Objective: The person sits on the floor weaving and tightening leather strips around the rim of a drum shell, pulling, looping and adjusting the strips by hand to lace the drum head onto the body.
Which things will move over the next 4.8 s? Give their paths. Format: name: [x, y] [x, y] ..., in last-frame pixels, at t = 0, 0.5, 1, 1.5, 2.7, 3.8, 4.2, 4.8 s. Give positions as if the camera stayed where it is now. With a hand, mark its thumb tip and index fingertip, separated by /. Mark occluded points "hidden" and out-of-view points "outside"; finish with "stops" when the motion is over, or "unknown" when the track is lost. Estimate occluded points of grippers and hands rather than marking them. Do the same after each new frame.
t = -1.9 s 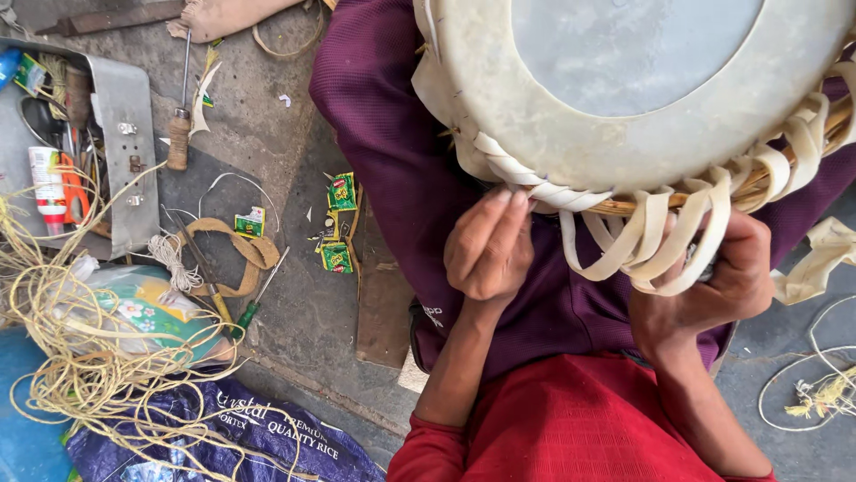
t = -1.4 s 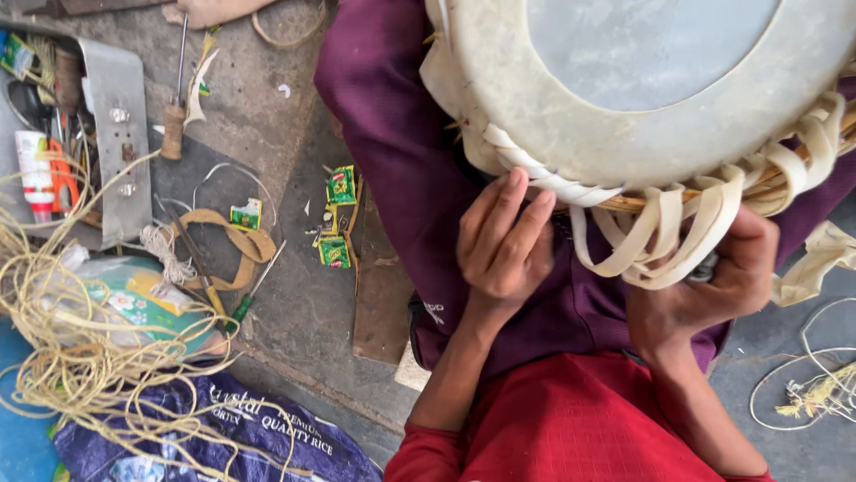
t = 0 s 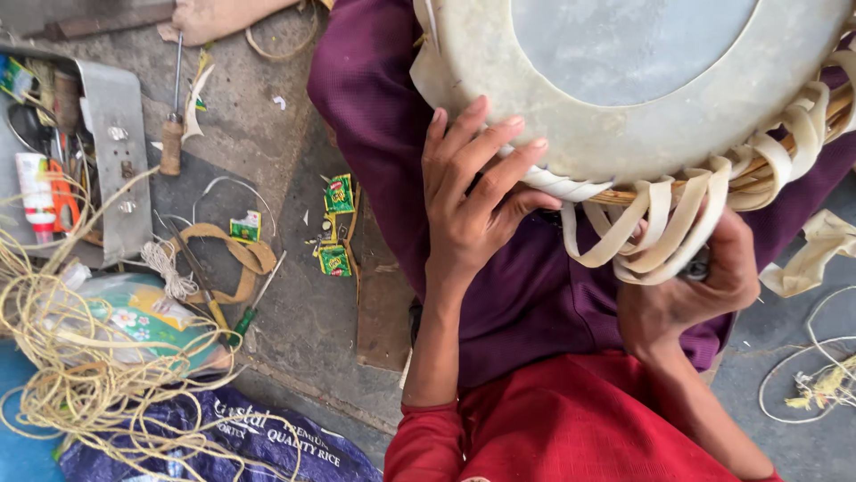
drum with pale hide head: [635, 78] [630, 86] [620, 107] [636, 109] [655, 104] [693, 83] [693, 83] [673, 7]
white leather lacing strip: [649, 234] [650, 249] [651, 243] [664, 252] [733, 236] [707, 259] [733, 250] [695, 205]
small metal pliers: [695, 264] [707, 273] [717, 281] hidden hidden [687, 303] [628, 331] [604, 261]
left hand: [565, 197]/[536, 143] [546, 235]/[557, 219] [575, 202]/[588, 202] [589, 179]/[605, 189] [603, 214]/[605, 186] [664, 312]/[643, 289] [662, 289]/[634, 269] [481, 127]/[495, 112]
right hand: [633, 217]/[685, 201] [669, 229]/[678, 233] [697, 229]/[684, 240] [774, 258]/[740, 280] [835, 291]/[815, 280] [678, 319]/[682, 298] [628, 326]/[630, 307] [567, 230]/[548, 228]

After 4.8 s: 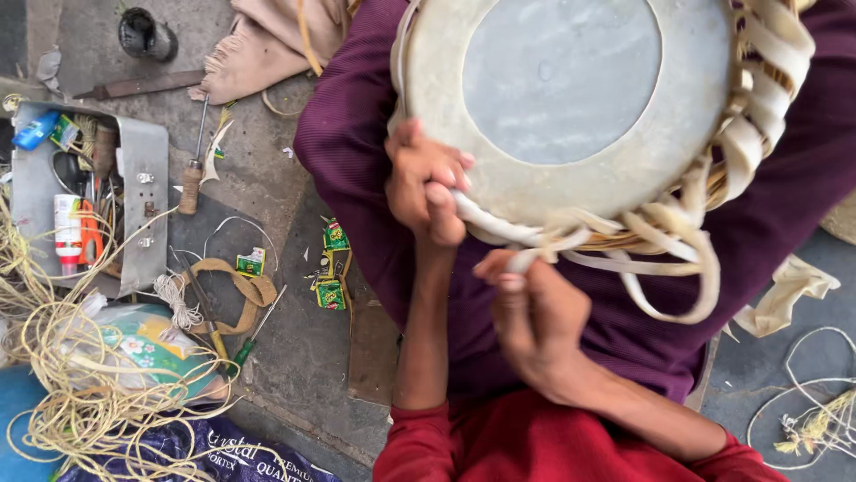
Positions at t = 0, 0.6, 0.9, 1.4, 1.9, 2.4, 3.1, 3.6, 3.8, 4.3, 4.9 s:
drum with pale hide head: [572, 100] [581, 62] [573, 73] [573, 52] [580, 115] [596, 140] [555, 100] [555, 100] [555, 100] [549, 67] [548, 104]
white leather lacing strip: [609, 252] [589, 250] [582, 245] [582, 213] [621, 261] [641, 283] [567, 269] [571, 258] [572, 244] [601, 230] [590, 255]
small metal pliers: [537, 299] [504, 228] [467, 230] hidden hidden hidden hidden hidden hidden hidden hidden
left hand: [419, 190]/[441, 176] [439, 115]/[457, 133] [419, 115]/[449, 126] [435, 97]/[463, 121] [453, 219]/[491, 198] [474, 243]/[497, 225] [525, 322]/[511, 308] [537, 303]/[516, 300] [508, 280]/[487, 267] [435, 180]/[479, 166] [447, 224]/[474, 198]
right hand: [507, 272]/[493, 269] [518, 250]/[513, 226] [474, 279]/[479, 234] [515, 244]/[499, 247] [593, 276]/[575, 303] [633, 291]/[625, 331] [537, 304]/[540, 283] [492, 289]/[489, 267] [487, 278]/[487, 269] [559, 255]/[546, 285] [569, 276]/[546, 295]

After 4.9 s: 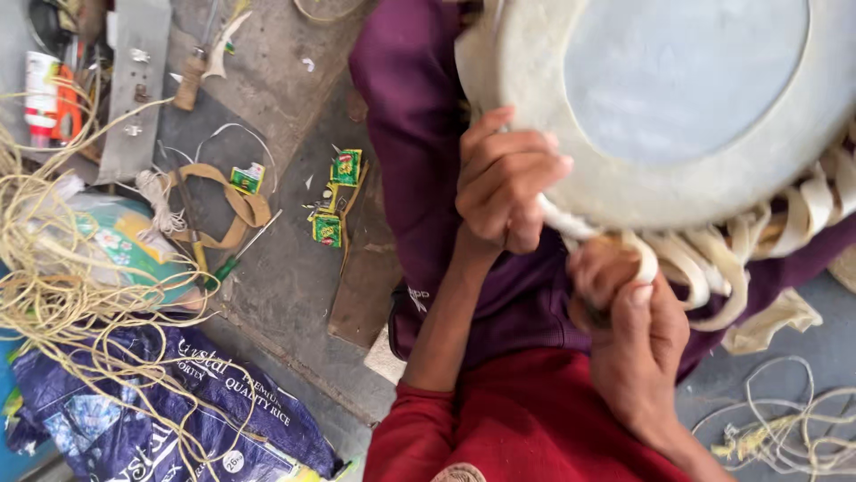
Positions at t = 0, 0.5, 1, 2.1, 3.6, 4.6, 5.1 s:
drum with pale hide head: [675, 100] [645, 176] [645, 176] [653, 145] [652, 147] [648, 151] [637, 135]
white leather lacing strip: [666, 268] [638, 295] [591, 289] [609, 287] [612, 285] [638, 277] [644, 283]
small metal pliers: hidden hidden [657, 356] [646, 324] [568, 310] hidden hidden
left hand: [531, 205]/[560, 181] [584, 294]/[564, 271] [596, 299]/[582, 289] [544, 232]/[555, 229] [567, 222]/[574, 222] [606, 251]/[582, 223] [608, 242]/[581, 221]
right hand: [640, 283]/[604, 295] [685, 310]/[688, 294] [653, 308]/[660, 303] [616, 280]/[648, 280] [603, 296]/[625, 297] [774, 314]/[752, 315] [629, 312]/[633, 299]

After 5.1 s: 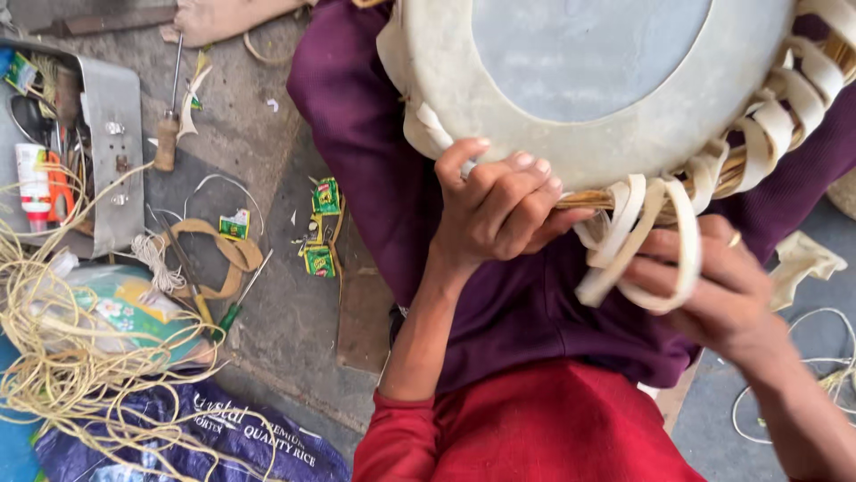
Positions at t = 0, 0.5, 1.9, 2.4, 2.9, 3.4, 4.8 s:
drum with pale hide head: [595, 83] [587, 72] [655, 98] [655, 98] [655, 98] [655, 98] [684, 86]
white leather lacing strip: [642, 244] [531, 258] [603, 277] [582, 282] [570, 265] [588, 265] [653, 265]
small metal pliers: hidden hidden [709, 316] [470, 395] [524, 259] hidden hidden
left hand: [589, 205]/[553, 188] [517, 228]/[478, 185] [571, 359]/[560, 326] [530, 295]/[513, 280] [521, 330]/[514, 310] [526, 315]/[513, 301] [564, 252]/[569, 203]
right hand: [633, 280]/[632, 264] [526, 295]/[512, 299] [696, 322]/[722, 293] [494, 401]/[489, 385] [549, 261]/[553, 248] [475, 255]/[488, 234] [632, 259]/[613, 313]

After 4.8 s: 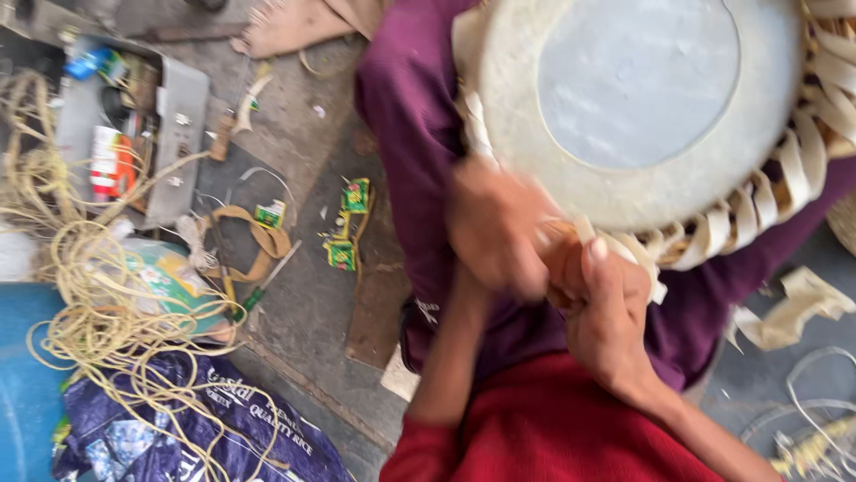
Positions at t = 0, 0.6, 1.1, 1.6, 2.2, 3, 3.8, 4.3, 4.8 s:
drum with pale hide head: [642, 104] [650, 134] [615, 117] [610, 121] [601, 138] [623, 109] [626, 110] [626, 103] [630, 114]
white leather lacing strip: [622, 254] [653, 277] [595, 243] [587, 255] [588, 271] [651, 261] [636, 275] [627, 284] [658, 254]
small metal pliers: hidden hidden hidden [725, 328] [632, 302] hidden hidden hidden hidden
left hand: [536, 214]/[548, 185] [635, 280]/[619, 285] [504, 197]/[520, 185] [527, 202]/[529, 191] [532, 210]/[533, 201] [575, 200]/[580, 192] [572, 203]/[578, 197] [573, 208]/[576, 196] [573, 196]/[576, 188]
right hand: [605, 249]/[589, 298] [613, 297]/[601, 324] [533, 248]/[534, 251] [703, 307]/[691, 294] [603, 278]/[644, 274] [660, 250]/[695, 251] [614, 260]/[641, 257] [629, 291]/[635, 282] [759, 286]/[725, 296]

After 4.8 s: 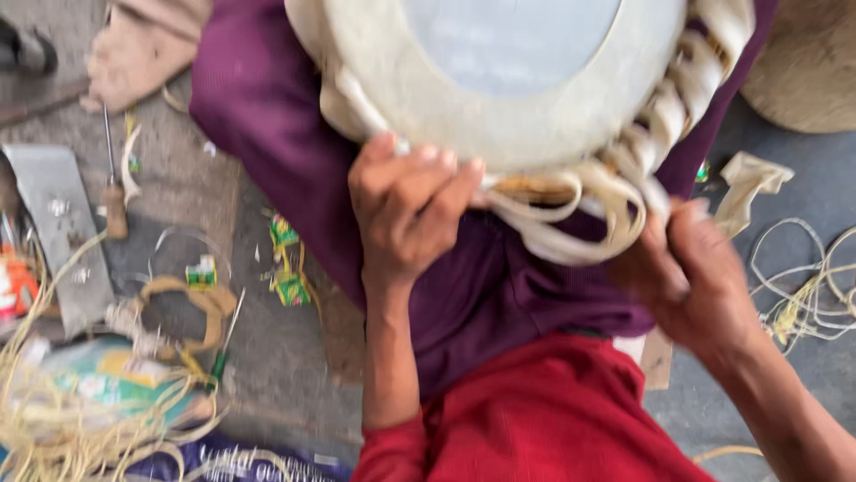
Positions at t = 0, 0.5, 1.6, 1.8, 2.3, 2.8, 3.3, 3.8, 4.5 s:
drum with pale hide head: [511, 74] [508, 76] [510, 66] [515, 63] [508, 77] [515, 84] [514, 37] [503, 79] [503, 79]
white leather lacing strip: [586, 214] [569, 235] [595, 207] [603, 222] [573, 232] [580, 246] [589, 237] [556, 226] [545, 238]
left hand: [483, 180]/[479, 175] [480, 184]/[475, 175] [492, 191]/[496, 185] [499, 192]/[516, 192] [501, 198]/[506, 192] [528, 207]/[527, 202] [534, 205]/[533, 208] [540, 268]/[523, 251] [525, 304]/[516, 299]
right hand: [694, 211]/[664, 233] [571, 245]/[573, 232] [615, 233]/[616, 198] [597, 237]/[598, 217] [588, 238]/[572, 241] [595, 248]/[593, 249] [618, 219]/[618, 249] [759, 222]/[768, 185] [484, 261]/[467, 229]

